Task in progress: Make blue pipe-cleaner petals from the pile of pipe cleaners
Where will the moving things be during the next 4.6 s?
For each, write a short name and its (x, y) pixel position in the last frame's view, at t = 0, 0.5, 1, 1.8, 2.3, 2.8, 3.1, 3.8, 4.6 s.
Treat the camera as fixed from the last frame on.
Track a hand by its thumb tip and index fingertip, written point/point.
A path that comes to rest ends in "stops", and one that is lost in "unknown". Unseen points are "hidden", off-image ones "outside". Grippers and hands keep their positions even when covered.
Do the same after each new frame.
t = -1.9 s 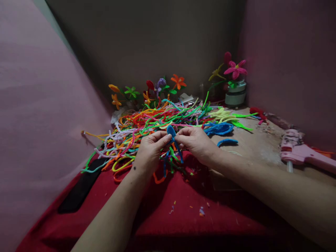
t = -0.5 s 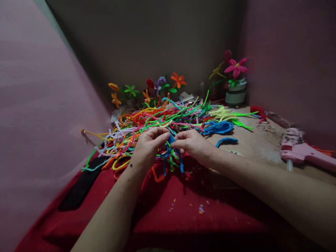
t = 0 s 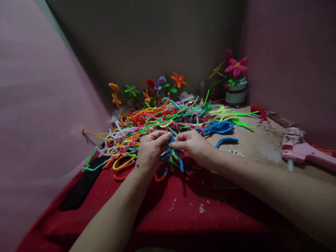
blue pipe-cleaner petal: (173, 144) (174, 142) (178, 135) (183, 126) (184, 127) (174, 134) (173, 136) (176, 136) (175, 134)
left hand: (173, 133)/(171, 137) (175, 137)/(172, 137) (177, 140)/(175, 145) (164, 127)/(163, 131) (188, 148)/(183, 146) (170, 131)/(170, 134) (172, 133)/(170, 137) (176, 140)/(174, 146) (174, 140)/(174, 144)
right hand: (171, 145)/(179, 149) (172, 145)/(179, 148) (175, 135)/(184, 140) (180, 124)/(185, 130) (179, 125)/(188, 130) (176, 128)/(177, 136) (173, 136)/(179, 139) (175, 140)/(180, 144) (175, 136)/(174, 140)

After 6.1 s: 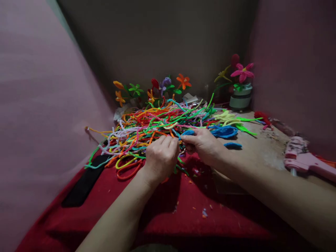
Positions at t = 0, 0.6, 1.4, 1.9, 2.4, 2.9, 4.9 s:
blue pipe-cleaner petal: (183, 135) (181, 134) (184, 132) (185, 133) (211, 130) (224, 150) (224, 150)
left hand: (179, 144)/(179, 150) (177, 141)/(182, 148) (174, 143)/(175, 142) (181, 142)/(179, 147) (200, 131)/(199, 132) (221, 130)/(217, 131) unknown
right hand: (180, 139)/(188, 144) (181, 135)/(182, 138) (184, 132)/(189, 138) (182, 134)/(185, 137) (170, 172)/(173, 173) (174, 169)/(174, 170) (179, 155)/(172, 156)

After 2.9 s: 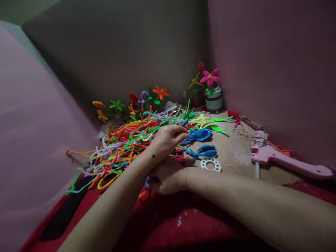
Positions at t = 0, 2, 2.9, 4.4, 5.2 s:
short dark-blue pipe cleaner: (147, 183) hidden hidden (83, 197) (83, 197)
right hand: (150, 182)/(152, 183) (157, 166)/(151, 168) (156, 167)/(149, 170) (161, 119)/(160, 117) unknown

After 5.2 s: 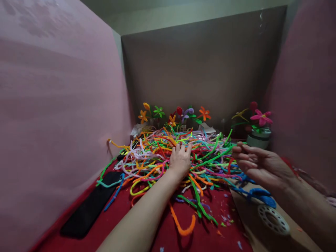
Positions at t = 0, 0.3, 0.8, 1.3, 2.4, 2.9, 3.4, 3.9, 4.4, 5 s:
long light-blue pipe cleaner: hidden hidden hidden hidden (166, 87) (201, 148) (223, 157) (225, 168) (210, 163) (210, 168)
left hand: (187, 154)/(190, 145) (190, 156)/(190, 148) (193, 158)/(192, 145) (193, 157)/(191, 144) (188, 155)/(188, 146) (222, 150)/(212, 134) (203, 151)/(210, 154) (201, 153)/(208, 153) (175, 147)/(180, 141) (176, 145)/(181, 143)

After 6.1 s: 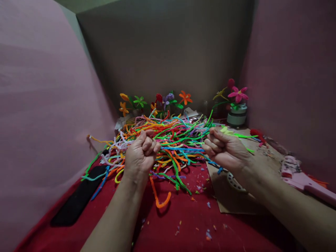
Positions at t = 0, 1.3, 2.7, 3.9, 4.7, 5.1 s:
long light-blue pipe cleaner: (182, 149) (223, 138) (224, 131) (226, 127) (225, 129) (228, 127)
left hand: (144, 130)/(153, 132) (170, 137)/(177, 137) (184, 149)/(184, 152) (183, 146)/(177, 147) (190, 160)/(193, 160) (183, 147)/(180, 157)
right hand: (211, 129)/(222, 138) (196, 144)/(195, 147) (205, 135)/(207, 139) (209, 133)/(209, 139) (210, 132)/(213, 132) (213, 130)/(216, 133)

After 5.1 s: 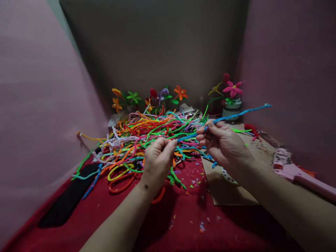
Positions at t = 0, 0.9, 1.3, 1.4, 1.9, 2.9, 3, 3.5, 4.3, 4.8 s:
long light-blue pipe cleaner: (222, 120) (215, 124) (217, 123) (218, 123) (223, 127) (224, 129) (225, 128) (231, 118) (233, 129) (241, 133)
scissors with red and yellow handles: (124, 176) (124, 176) (124, 176) (124, 176) (124, 176) (124, 176) (124, 176) (123, 184) (155, 152) (177, 154)
left hand: (176, 142)/(173, 152) (178, 147)/(178, 150) (177, 146)/(173, 148) (177, 143)/(174, 136) (184, 149)/(186, 148) (147, 162)/(147, 168) (131, 172)/(130, 176) (118, 183)/(123, 184) (158, 165)/(152, 170) (164, 164)/(166, 166)
right hand: (206, 124)/(210, 126) (200, 129)/(203, 131) (199, 128)/(202, 132) (197, 130)/(199, 136) (186, 143)/(188, 152) (186, 145)/(186, 152) (187, 143)/(188, 149) (198, 131)/(198, 135) (194, 140)/(194, 143) (200, 136)/(199, 138)

